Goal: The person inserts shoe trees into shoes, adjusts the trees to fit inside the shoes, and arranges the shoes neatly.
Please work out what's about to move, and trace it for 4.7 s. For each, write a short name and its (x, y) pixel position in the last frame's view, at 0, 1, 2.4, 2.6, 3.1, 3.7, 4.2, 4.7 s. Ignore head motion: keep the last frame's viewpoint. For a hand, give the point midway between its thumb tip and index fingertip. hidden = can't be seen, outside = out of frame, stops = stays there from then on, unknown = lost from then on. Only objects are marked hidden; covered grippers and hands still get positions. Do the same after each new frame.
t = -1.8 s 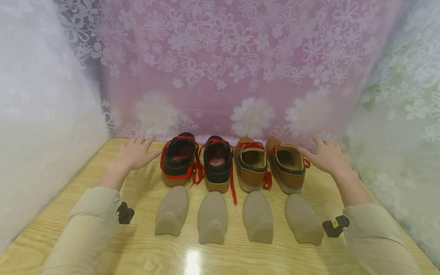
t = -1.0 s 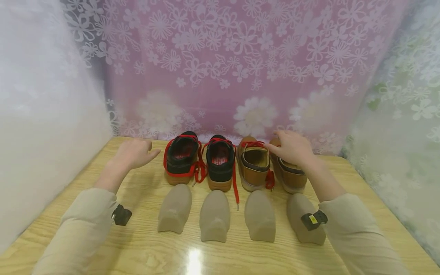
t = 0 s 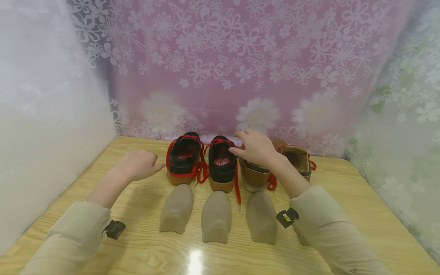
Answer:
left hand: (162, 167) (172, 186) (184, 209) (184, 213) (184, 218) stops
right hand: (236, 143) (211, 153) (195, 162) stops

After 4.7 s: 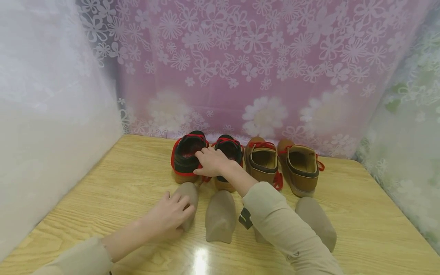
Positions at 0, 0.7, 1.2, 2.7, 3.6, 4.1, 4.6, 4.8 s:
beige shoe tree: (183, 206) (178, 205) (177, 202) (165, 164) (174, 155) (177, 156) (180, 155) (180, 154)
left hand: (189, 218) (178, 212) (177, 208) (165, 170) (176, 159) (180, 158) (184, 157) (183, 156)

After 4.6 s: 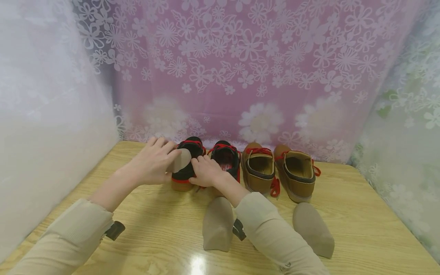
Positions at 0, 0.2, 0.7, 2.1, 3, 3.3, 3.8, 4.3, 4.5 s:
beige shoe tree: (177, 161) (177, 160) (179, 158) (185, 152) (189, 151) stops
left hand: (181, 163) (180, 162) (180, 158) (186, 153) (190, 153) (191, 153) (192, 150) stops

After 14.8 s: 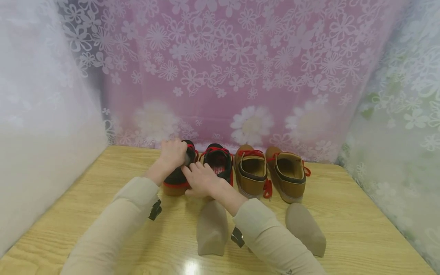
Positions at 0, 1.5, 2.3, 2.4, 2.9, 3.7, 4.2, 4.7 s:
left hand: (189, 154) (186, 152) (188, 152) (187, 152) (188, 150) (187, 156) (189, 159) (199, 167)
right hand: (189, 181) (190, 182) (190, 182) (190, 182) (190, 182) (195, 183) (207, 185) (225, 178)

